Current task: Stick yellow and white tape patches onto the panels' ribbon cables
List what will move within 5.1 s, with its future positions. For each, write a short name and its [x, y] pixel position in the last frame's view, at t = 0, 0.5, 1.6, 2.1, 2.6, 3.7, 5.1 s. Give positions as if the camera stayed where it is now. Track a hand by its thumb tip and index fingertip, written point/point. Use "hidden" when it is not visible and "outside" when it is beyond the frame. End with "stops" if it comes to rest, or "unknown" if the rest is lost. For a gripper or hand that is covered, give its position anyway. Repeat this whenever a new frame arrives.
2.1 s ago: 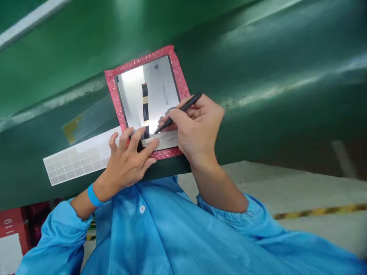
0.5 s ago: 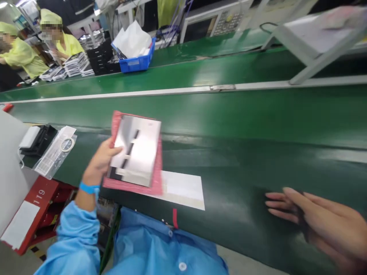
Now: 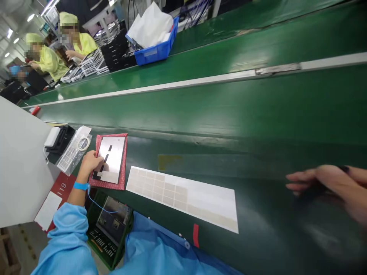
black tweezers: [299, 211] [228, 179] [236, 149] [221, 137] [209, 138] [206, 137] [306, 122]
yellow tape patch: hidden hidden hidden hidden hidden [189, 153] [248, 136]
left hand: [105, 151]/[102, 150] [215, 190]/[214, 185] [193, 214]/[187, 189] [185, 162]/[186, 153] [184, 160]/[183, 151] [187, 161]/[186, 152] [166, 141]/[165, 139]

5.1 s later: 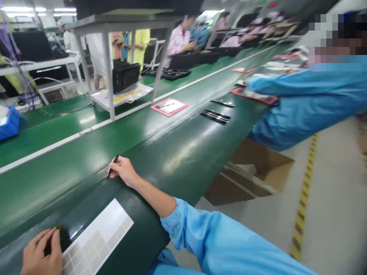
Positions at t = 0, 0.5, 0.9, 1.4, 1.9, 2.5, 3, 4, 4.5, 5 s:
display panel on pink bubble wrap: [169, 106] [169, 106] [169, 106] [169, 106] [169, 106] [158, 107] [153, 112] [164, 186] [164, 190] [164, 190]
black tweezers: [113, 167] [126, 154] [147, 141] [169, 132] [170, 131] [170, 133] [175, 133] [196, 167] [184, 166] [161, 158]
yellow tape patch: [105, 182] [117, 168] [136, 152] [153, 138] [154, 137] [155, 139] [159, 136] [178, 166] [167, 168] [147, 163]
right hand: [107, 162]/[107, 164] [121, 150]/[119, 151] [144, 135]/[142, 136] [170, 125]/[168, 131] [173, 123]/[171, 131] [173, 126]/[172, 134] [179, 127]/[175, 130] [198, 159]/[193, 160] [184, 159]/[185, 164] [159, 155]/[162, 155]

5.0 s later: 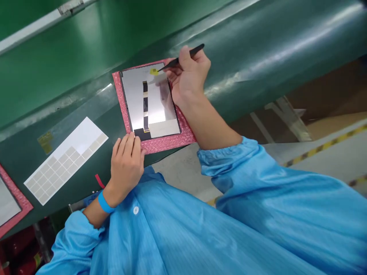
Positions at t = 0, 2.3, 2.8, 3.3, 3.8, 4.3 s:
black tweezers: [181, 58] hidden hidden [174, 108] [181, 104] [181, 105]
yellow tape patch: [154, 72] hidden [155, 135] [153, 132] stops
left hand: [144, 151]/[140, 139] [158, 151]/[151, 133] [158, 151]/[150, 133] [158, 152]/[149, 133] [162, 152]/[153, 129] [173, 157]/[149, 130]

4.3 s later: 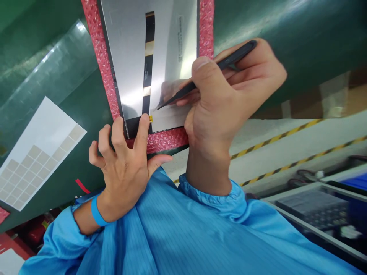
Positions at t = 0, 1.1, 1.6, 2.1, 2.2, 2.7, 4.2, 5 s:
black tweezers: [206, 75] [201, 78] [108, 100] [76, 127] [74, 128] [71, 128] [68, 138] [188, 81]
white tape patch: hidden hidden hidden [88, 152] [88, 152] [88, 152] [83, 162] [155, 121]
left hand: [176, 159]/[146, 119] [153, 147]/[139, 122] [66, 162]/[56, 149] [91, 154]/[80, 139] [92, 155]/[80, 139] [93, 155]/[83, 138] [77, 152]/[79, 137] [137, 134]/[136, 120]
right hand: [197, 63]/[208, 77] [194, 60]/[204, 74] [93, 96]/[111, 94] [59, 130]/[81, 120] [58, 130]/[80, 122] [52, 132]/[78, 124] [43, 147]/[77, 126] [174, 69]/[185, 76]

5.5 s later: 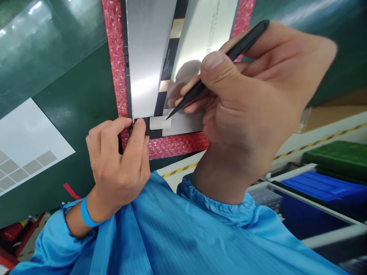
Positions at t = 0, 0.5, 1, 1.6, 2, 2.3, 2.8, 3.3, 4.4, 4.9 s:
black tweezers: [218, 69] [218, 68] [219, 68] [221, 68] [222, 66] [223, 66] [246, 71] [232, 75] [229, 105] [226, 106]
left hand: [141, 142]/[154, 126] [146, 141]/[158, 128] [148, 142]/[161, 131] [143, 141]/[156, 124] [141, 143]/[152, 120] [143, 143]/[155, 119] [155, 144]/[163, 117] [139, 141]/[142, 117] [144, 138]/[153, 114] [144, 137]/[153, 113]
right hand: [191, 59]/[207, 71] [193, 60]/[207, 77] [191, 57]/[211, 75] [199, 59]/[212, 74] [199, 60]/[216, 72] [198, 58]/[214, 73] [244, 46]/[233, 73] [230, 43]/[229, 73] [225, 87]/[227, 99] [225, 84]/[224, 103]

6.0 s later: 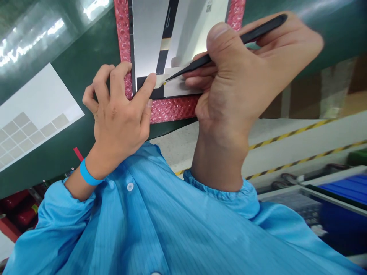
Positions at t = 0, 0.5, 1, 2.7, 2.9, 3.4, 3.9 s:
display panel on pink bubble wrap: [172, 32] [172, 32] [172, 32] outside outside outside outside
black tweezers: [226, 48] [227, 64] [221, 65] [140, 69] [78, 64] outside outside
left hand: [149, 104]/[156, 81] [151, 110]/[160, 81] [142, 115]/[148, 89] outside outside [25, 116]/[16, 103] [29, 117]/[17, 103]
right hand: [211, 34]/[231, 52] [217, 44]/[233, 59] [212, 48]/[226, 60] [104, 35]/[136, 57] [29, 56]/[82, 59] outside outside

